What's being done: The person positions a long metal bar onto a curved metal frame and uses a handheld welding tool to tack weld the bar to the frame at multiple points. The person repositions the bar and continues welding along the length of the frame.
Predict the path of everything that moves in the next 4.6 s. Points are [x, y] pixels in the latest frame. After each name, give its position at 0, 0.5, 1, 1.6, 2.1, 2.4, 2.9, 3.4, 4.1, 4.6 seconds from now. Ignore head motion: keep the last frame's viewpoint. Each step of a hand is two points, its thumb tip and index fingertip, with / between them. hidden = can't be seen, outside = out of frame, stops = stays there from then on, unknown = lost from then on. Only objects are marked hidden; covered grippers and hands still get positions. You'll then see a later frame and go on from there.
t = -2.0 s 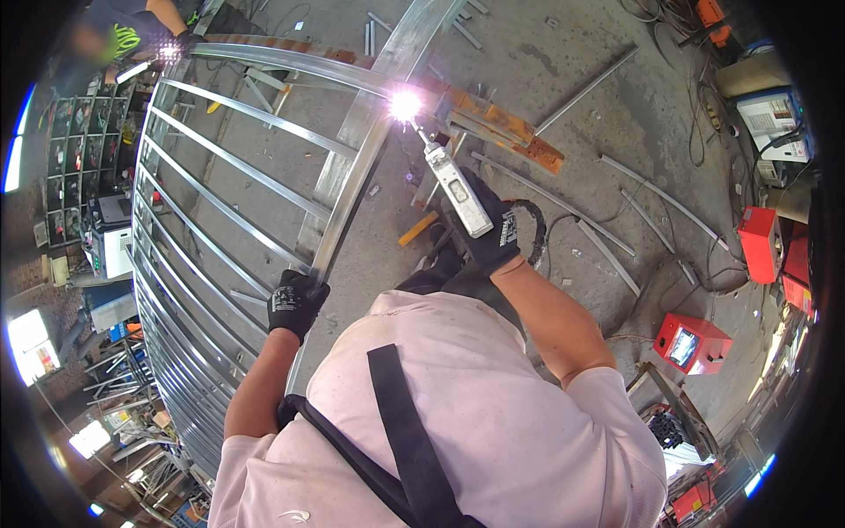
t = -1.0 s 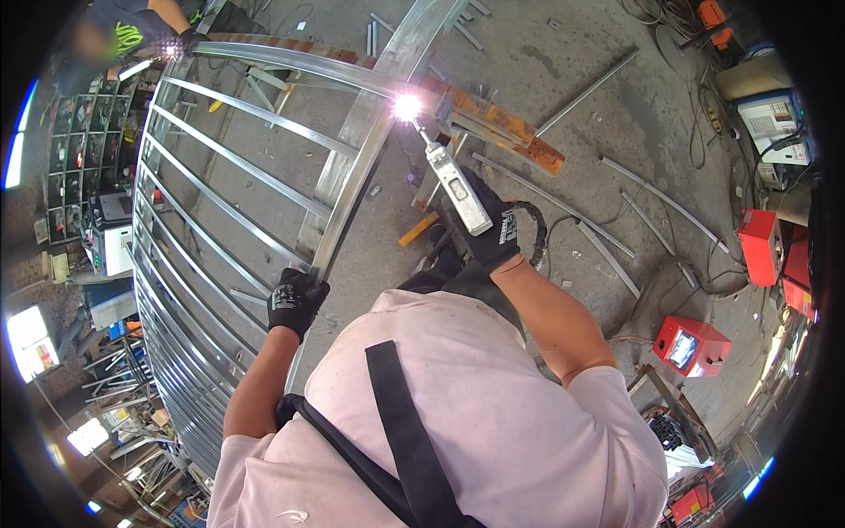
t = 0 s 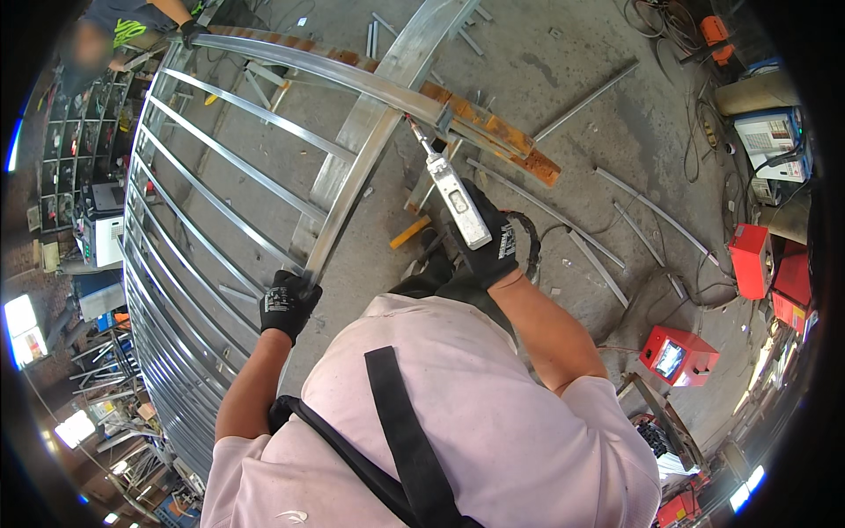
silver handheld welding gun: [457, 201] [456, 200] [476, 211] [421, 200] [351, 286] [331, 341] [309, 347] [295, 356] [311, 396] [310, 442]
left hand: [318, 292]/[306, 286] [319, 294]/[306, 285] [320, 296]/[313, 284] [379, 384]/[378, 387] [441, 421]/[446, 425] [400, 423]/[405, 424] [336, 421]/[338, 419] [251, 378]/[245, 374] [248, 358]/[256, 347] [249, 358]/[256, 348]
right hand: [448, 218]/[457, 183] [448, 221]/[458, 187] [468, 238]/[477, 203] [433, 225]/[435, 216] [370, 304]/[369, 295] [347, 358]/[345, 347] [324, 367]/[316, 352] [305, 375]/[295, 356] [317, 414]/[313, 396] [308, 445]/[312, 437]

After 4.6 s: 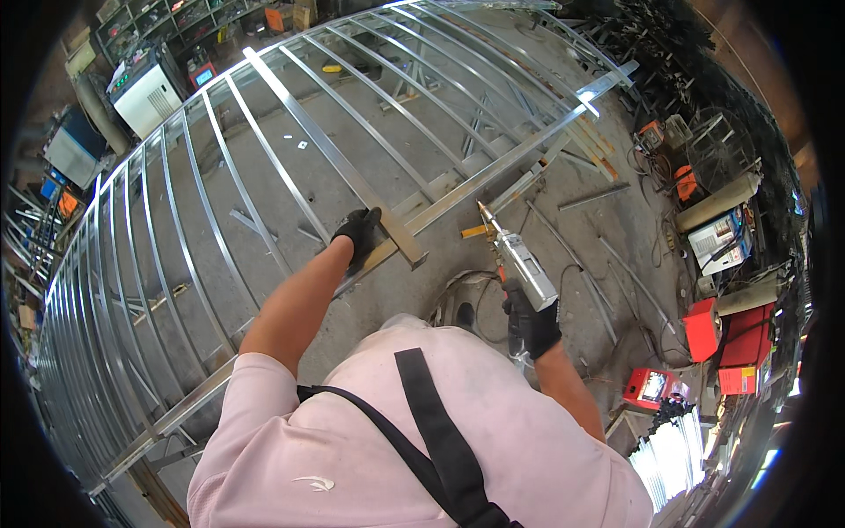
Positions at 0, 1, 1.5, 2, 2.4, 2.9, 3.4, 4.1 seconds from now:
silver handheld welding gun: [526, 268] [514, 252] stops
left hand: [379, 211]/[374, 217] [359, 212]/[362, 221] [368, 208]/[369, 224] [371, 210]/[371, 228] [371, 216]/[369, 230] [364, 209]/[367, 226] stops
right hand: [506, 287]/[509, 280] [511, 273]/[505, 256] [506, 275]/[501, 252] [507, 269]/[503, 255] [506, 267]/[503, 256] [507, 275]/[502, 258] stops

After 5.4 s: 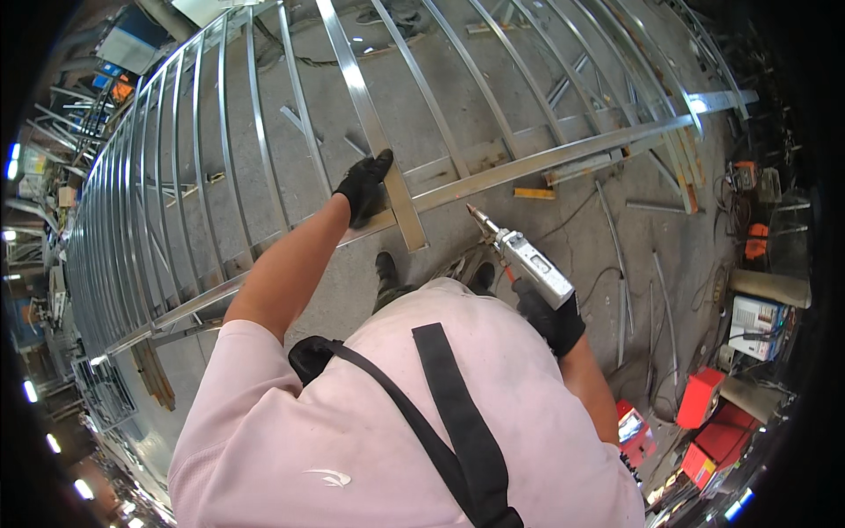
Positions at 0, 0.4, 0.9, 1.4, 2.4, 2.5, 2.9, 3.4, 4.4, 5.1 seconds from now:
silver handheld welding gun: [533, 267] [530, 271] [521, 280] stops
left hand: [386, 152]/[390, 169] [397, 128]/[388, 99] [430, 128]/[457, 108] [439, 123]/[454, 107] [440, 119]/[458, 106] [439, 119]/[456, 106] [443, 125]/[456, 110] stops
right hand: [520, 293]/[523, 270] [518, 299]/[521, 269] [513, 309]/[516, 269] [513, 308]/[514, 269] [524, 293]/[514, 265] [522, 295]/[513, 266] [513, 306]/[514, 266] [519, 300]/[514, 267] [532, 287]/[514, 275] [510, 304]/[511, 266]

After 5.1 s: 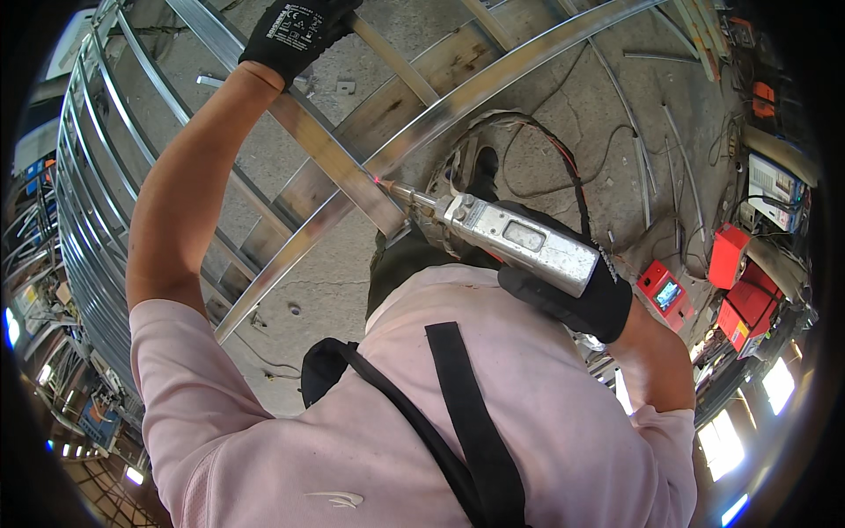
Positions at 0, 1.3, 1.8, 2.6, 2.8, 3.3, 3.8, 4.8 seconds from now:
silver handheld welding gun: [518, 242] [515, 244] [526, 237] [507, 214] stops
left hand: [350, 26]/[356, 2] [341, 24]/outside [334, 25]/outside [242, 106]/[239, 78] [242, 194]/[230, 174] [251, 244]/[231, 233] stops
right hand: [509, 286]/[501, 223] [523, 264]/[501, 233] [518, 276]/[505, 223] [499, 261]/[488, 215] [498, 260]/[487, 212] [499, 257]/[487, 213] [500, 262]/[487, 224] [501, 269]/[491, 220]

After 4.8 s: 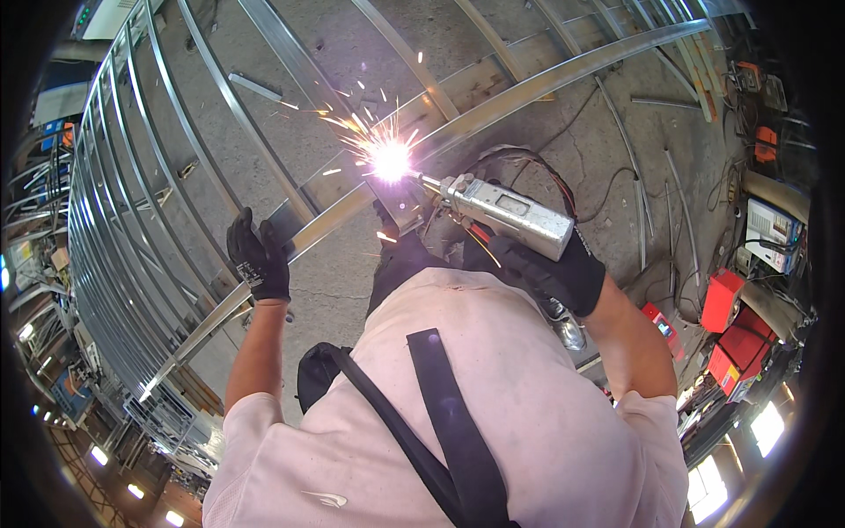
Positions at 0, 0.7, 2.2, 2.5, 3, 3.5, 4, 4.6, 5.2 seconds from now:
silver handheld welding gun: [506, 213] [509, 217] [511, 222] [512, 221] [528, 225] [513, 232] [506, 230] [502, 231] [496, 230]
right hand: [496, 257]/[490, 217] [500, 264]/[491, 221] [502, 260]/[491, 213] [503, 261]/[494, 214] [519, 263]/[515, 220] [506, 264]/[501, 219] [495, 267]/[489, 216] [497, 263]/[487, 219] [492, 257]/[482, 221]

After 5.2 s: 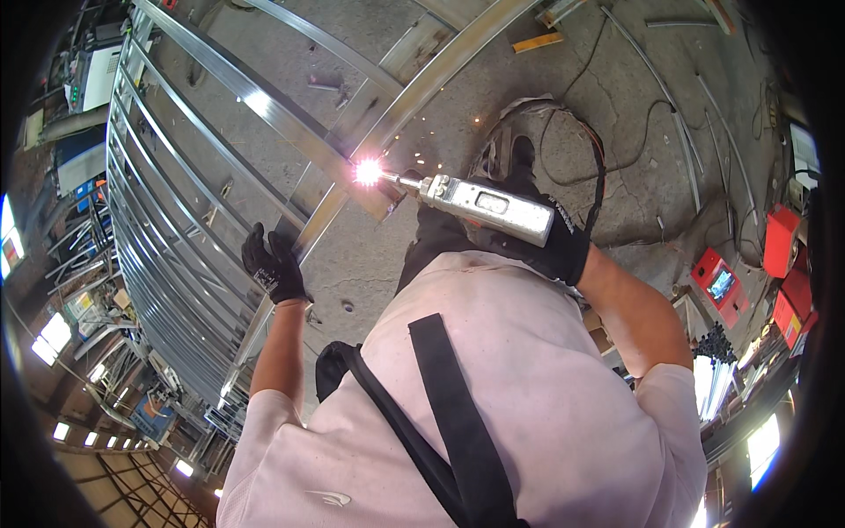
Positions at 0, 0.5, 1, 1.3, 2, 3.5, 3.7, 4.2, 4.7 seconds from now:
silver handheld welding gun: [486, 207] [485, 207] [484, 206] [483, 204] [482, 204] [526, 193] [540, 173] [552, 169] [561, 197]
right hand: [486, 239]/[470, 200] [484, 240]/[467, 196] [483, 238]/[466, 198] [483, 238]/[467, 198] [480, 235]/[466, 198] [517, 224]/[513, 188] [528, 207]/[524, 173] [538, 204]/[545, 157] [533, 232]/[547, 192]

